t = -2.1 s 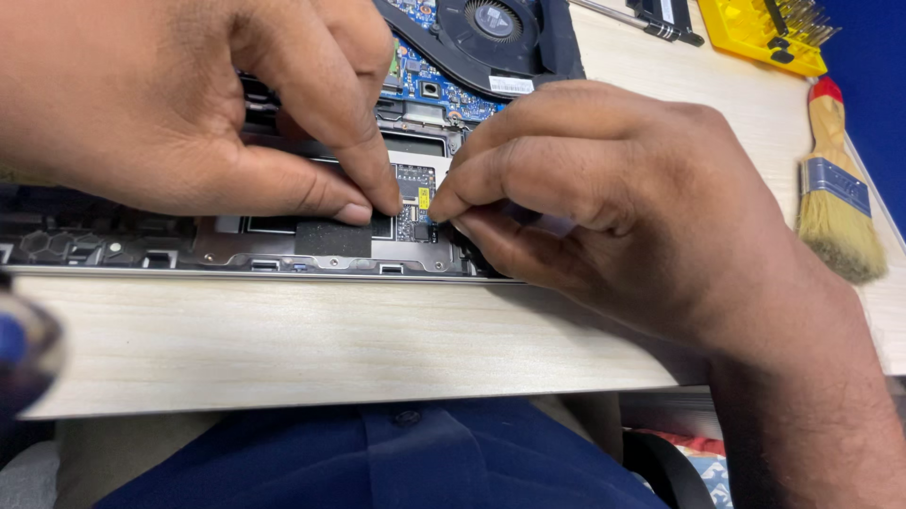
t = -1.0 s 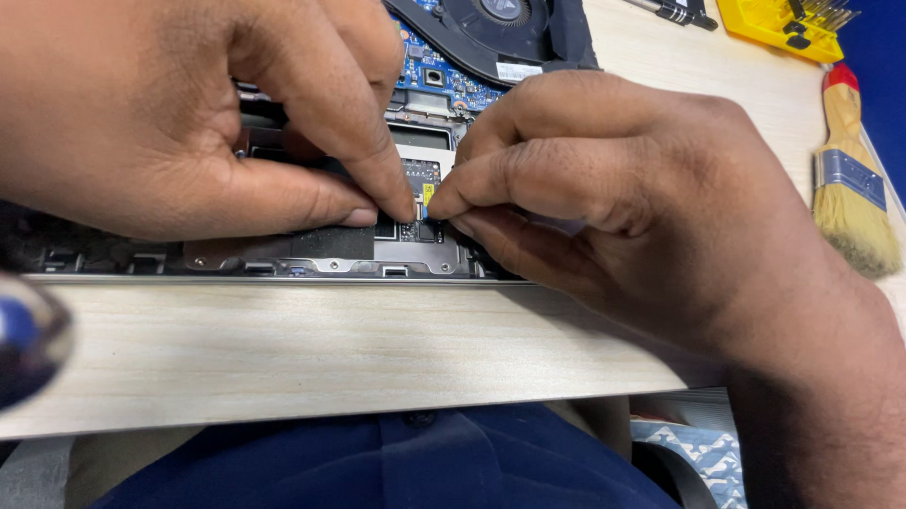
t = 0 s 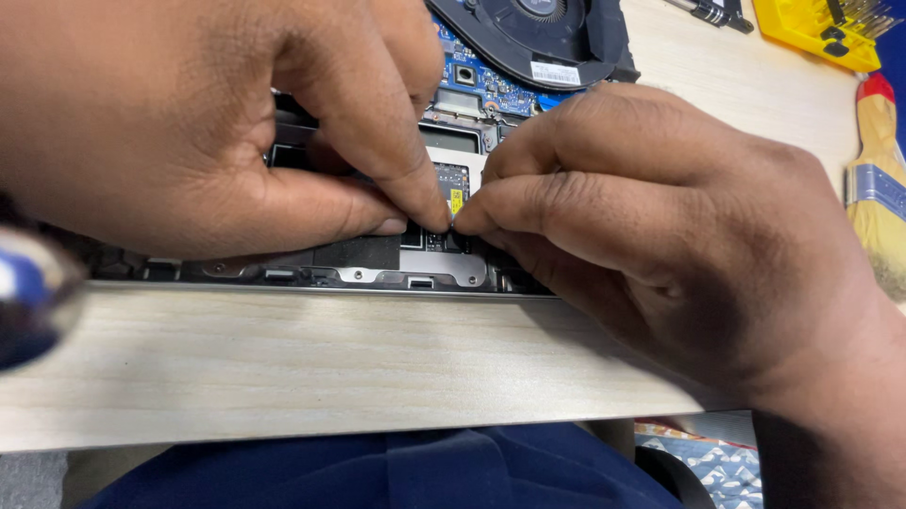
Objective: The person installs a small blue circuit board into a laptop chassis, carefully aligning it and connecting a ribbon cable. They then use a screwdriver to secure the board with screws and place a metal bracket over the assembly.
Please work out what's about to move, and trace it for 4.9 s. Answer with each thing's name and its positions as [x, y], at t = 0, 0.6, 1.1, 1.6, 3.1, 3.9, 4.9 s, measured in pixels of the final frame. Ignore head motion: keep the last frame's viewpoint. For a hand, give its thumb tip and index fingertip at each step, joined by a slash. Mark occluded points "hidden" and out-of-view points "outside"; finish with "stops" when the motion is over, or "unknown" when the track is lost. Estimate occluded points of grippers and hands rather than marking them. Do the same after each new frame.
right hand: [481, 246]/[477, 213] [484, 203]/[512, 72] [482, 212]/[517, 18] [478, 203]/[479, 80] [476, 203]/[470, 131] [485, 204]/[458, 115] [481, 216]/[468, 119]

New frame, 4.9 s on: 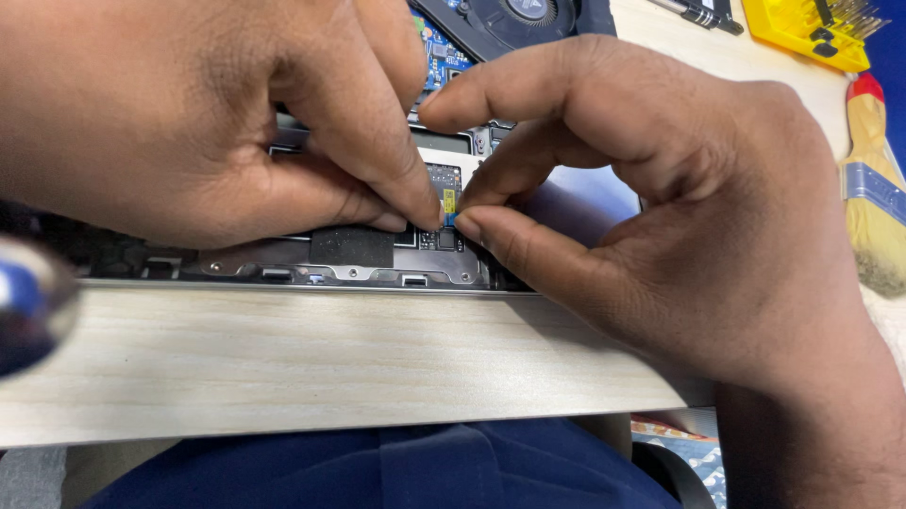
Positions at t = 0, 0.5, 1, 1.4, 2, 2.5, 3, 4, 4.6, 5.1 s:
white ribbon cable with blue tab: [450, 221] [453, 216] [455, 220] [454, 214] [454, 220] [451, 217] [449, 221] [464, 216] [452, 223] [474, 218]
left hand: [387, 236]/[409, 231] [382, 236]/[412, 231] [377, 220]/[428, 221] [395, 225]/[427, 216] [381, 236]/[412, 218] [378, 229]/[413, 220] [359, 231]/[407, 226] [367, 246]/[418, 230] [369, 254]/[427, 240] [376, 260]/[418, 238]
right hand: [468, 213]/[452, 116] [474, 215]/[455, 107] [480, 228]/[460, 117] [487, 221]/[485, 88] [483, 225]/[487, 106] [480, 224]/[478, 114] [475, 224]/[462, 111] [522, 231]/[511, 199] [512, 255]/[494, 230] [530, 211]/[520, 195]

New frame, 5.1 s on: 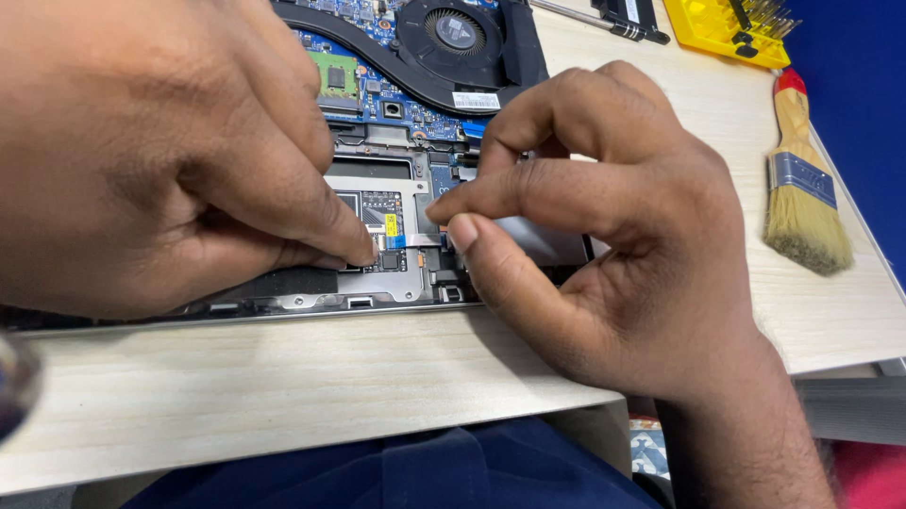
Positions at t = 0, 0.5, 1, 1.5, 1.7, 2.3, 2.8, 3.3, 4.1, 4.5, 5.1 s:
left hand: [326, 286]/[367, 261] [357, 230]/[342, 197] [367, 224]/[337, 195] [361, 218]/[336, 188] [359, 221]/[334, 191] [357, 219]/[343, 192] [361, 221]/[346, 190] [369, 220]/[362, 182] [385, 203]/[385, 164] [409, 159]/[407, 91] [429, 139]/[407, 114]
right hand: [458, 229]/[447, 215] [570, 136]/[549, 150] [568, 152]/[539, 160] [455, 144]/[489, 120] [465, 157]/[480, 146] [462, 158]/[485, 129] [462, 165]/[479, 148] [464, 158]/[483, 138] [469, 166]/[486, 158] [476, 169]/[494, 164] [524, 152]/[527, 139]

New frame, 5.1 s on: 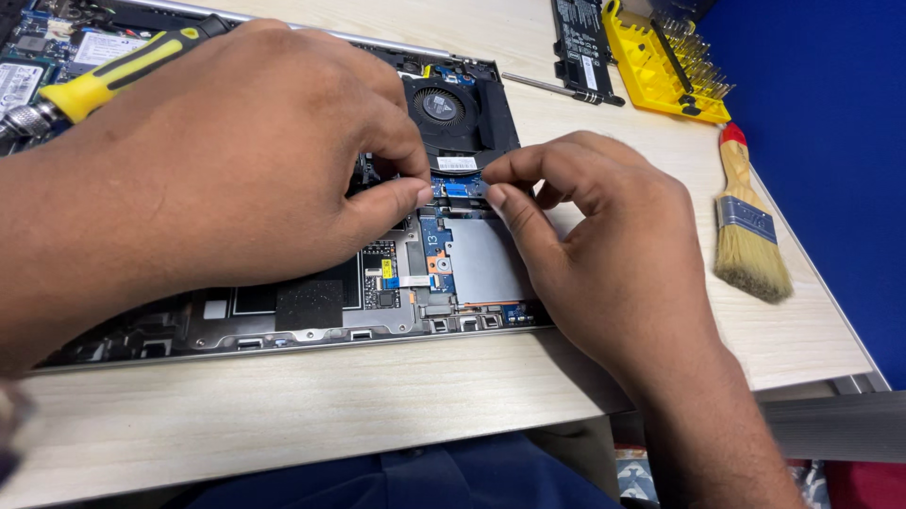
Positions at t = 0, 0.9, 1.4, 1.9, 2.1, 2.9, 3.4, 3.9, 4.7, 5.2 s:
left hand: [413, 193]/[394, 171] [436, 224]/[412, 210] [434, 202]/[432, 169] [421, 212]/[408, 195] [427, 215]/[407, 199] [421, 211]/[406, 185] [423, 220]/[405, 198] [403, 212]/[404, 196] [412, 268]/[415, 254] [416, 269]/[401, 252]
right hand: [496, 199]/[498, 188] [464, 223]/[471, 209] [463, 225]/[472, 212] [468, 220]/[477, 203] [468, 217]/[478, 199] [463, 219]/[482, 192] [457, 215]/[467, 194] [463, 213]/[473, 210] [482, 199]/[485, 204] [481, 193]/[486, 208]

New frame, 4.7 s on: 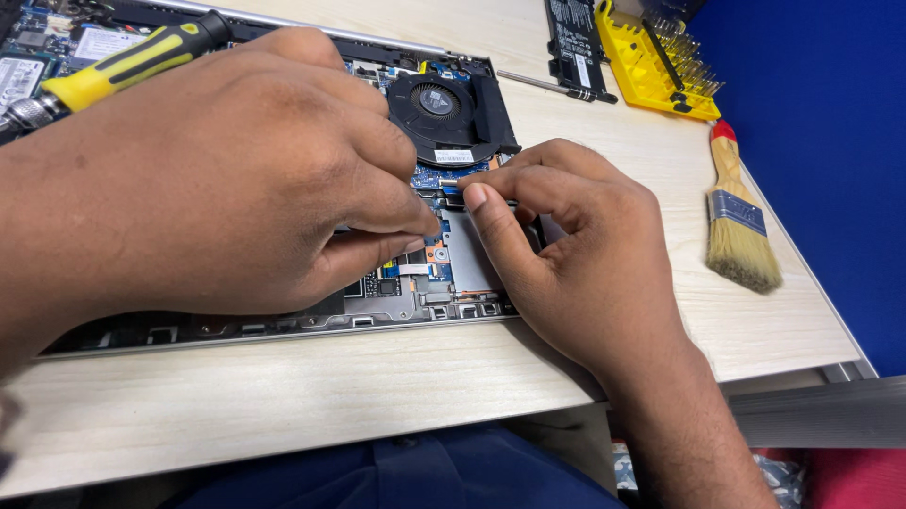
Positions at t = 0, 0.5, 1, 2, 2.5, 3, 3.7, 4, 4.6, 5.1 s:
yellow and black screwdriver: [116, 72] [116, 72] [153, 63] [159, 29] [237, 107] [203, 101] outside outside outside outside
left hand: [402, 264]/[406, 250] [406, 265]/[390, 248] [128, 106]/[53, 49] [137, 85]/[97, 52] [189, 144]/[159, 110] [144, 128]/[115, 79] outside unknown
right hand: [474, 194]/[477, 199] [471, 187]/[477, 203] [459, 67]/[462, 93] [595, 107]/[571, 105] [584, 173]/[556, 182] [461, 128]/[474, 22] unknown

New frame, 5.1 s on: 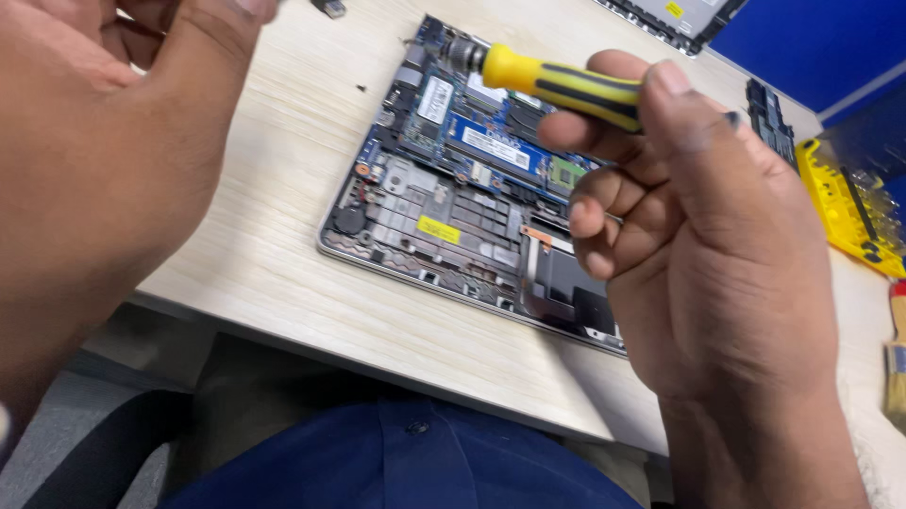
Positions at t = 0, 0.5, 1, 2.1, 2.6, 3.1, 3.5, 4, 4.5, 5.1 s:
yellow and black screwdriver: [580, 88] [696, 163] [681, 174] [695, 204] [693, 207] [707, 200] [713, 198] [747, 174] [736, 81] [687, 52]
small flat-headed screw: [409, 41] [520, 108] [511, 124] [520, 169] [515, 174] [519, 172] [534, 167] [573, 143] [618, 93] [595, 101]
left hand: outside/[278, 27] [561, 145]/[553, 120] [547, 152]/[538, 151] [544, 199]/[529, 190] [542, 209]/[523, 201] [550, 205]/[528, 199] [542, 208]/[524, 194] [549, 188]/[535, 173] [589, 135]/[578, 105] [577, 158]/[560, 118]
right hand: [685, 86]/[610, 81] [835, 166]/[733, 160] [814, 174]/[706, 172] [837, 199]/[729, 201] [832, 197]/[722, 190] [757, 199]/[717, 172] [773, 198]/[731, 171] [826, 171]/[764, 146] [776, 60]/[745, 82] [710, 18]/[690, 48]

